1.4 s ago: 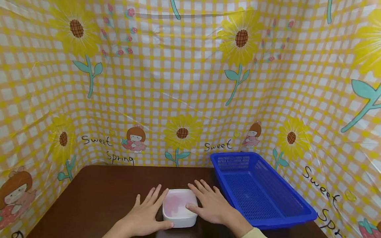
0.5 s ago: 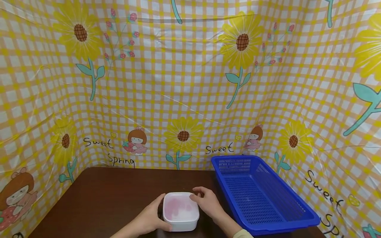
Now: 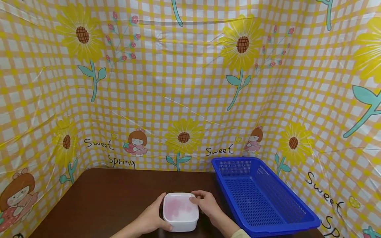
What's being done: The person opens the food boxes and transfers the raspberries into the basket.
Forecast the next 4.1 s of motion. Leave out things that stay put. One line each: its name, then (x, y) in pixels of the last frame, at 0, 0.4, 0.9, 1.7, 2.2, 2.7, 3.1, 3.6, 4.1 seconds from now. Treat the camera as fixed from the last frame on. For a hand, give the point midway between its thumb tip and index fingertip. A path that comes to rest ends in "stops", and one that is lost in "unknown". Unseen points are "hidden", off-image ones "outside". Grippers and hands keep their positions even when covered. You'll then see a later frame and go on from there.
translucent plastic lid: (181, 208) (181, 205) (180, 204) (181, 204) (181, 203) (181, 202) (181, 201) (181, 199) (182, 198)
right hand: (200, 194) (200, 194) (200, 194) (200, 193) (201, 190) (201, 188) (201, 187) (201, 184) (201, 183)

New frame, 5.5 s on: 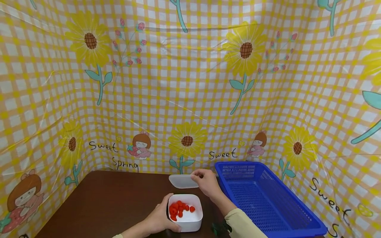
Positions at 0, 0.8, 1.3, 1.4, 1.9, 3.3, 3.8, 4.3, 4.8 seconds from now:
right hand: (201, 175) (198, 178) (201, 184) (201, 185) (202, 188) (197, 184) (196, 186) (194, 188) (193, 190)

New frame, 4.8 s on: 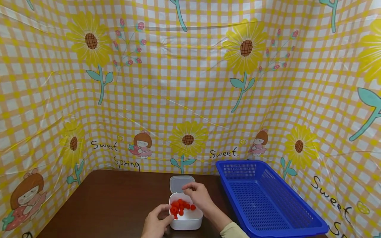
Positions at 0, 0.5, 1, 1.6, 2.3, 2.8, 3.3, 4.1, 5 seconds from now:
right hand: (193, 189) (191, 189) (189, 189) (186, 194) (186, 201) (186, 203) (186, 203) (187, 205) (187, 207)

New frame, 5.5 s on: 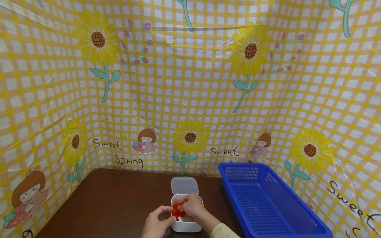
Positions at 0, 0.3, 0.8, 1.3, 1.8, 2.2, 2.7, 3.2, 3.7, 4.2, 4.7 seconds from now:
right hand: (188, 205) (188, 205) (187, 202) (186, 201) (195, 188) (206, 178) (222, 170) (240, 166) (252, 173) (263, 178) (266, 183)

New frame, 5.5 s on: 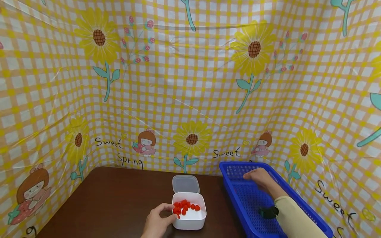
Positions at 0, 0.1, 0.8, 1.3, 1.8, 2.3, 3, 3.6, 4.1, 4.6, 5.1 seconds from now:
right hand: (253, 176) (249, 174) (219, 173) (202, 180) (193, 185) (189, 193) (187, 199) (186, 203) (185, 207) stops

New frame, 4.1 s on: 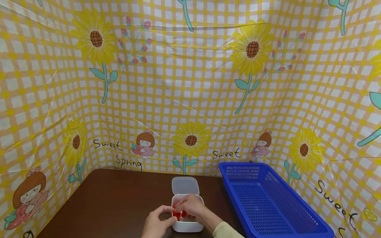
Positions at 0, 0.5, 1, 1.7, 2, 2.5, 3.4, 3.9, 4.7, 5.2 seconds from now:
red raspberry: hidden hidden hidden hidden (176, 207) (175, 208) (182, 191) (198, 176) (219, 168) (232, 169)
right hand: (185, 209) (184, 210) (185, 210) (185, 212) (185, 211) (185, 208) (194, 191) (209, 176) (230, 168) (243, 169)

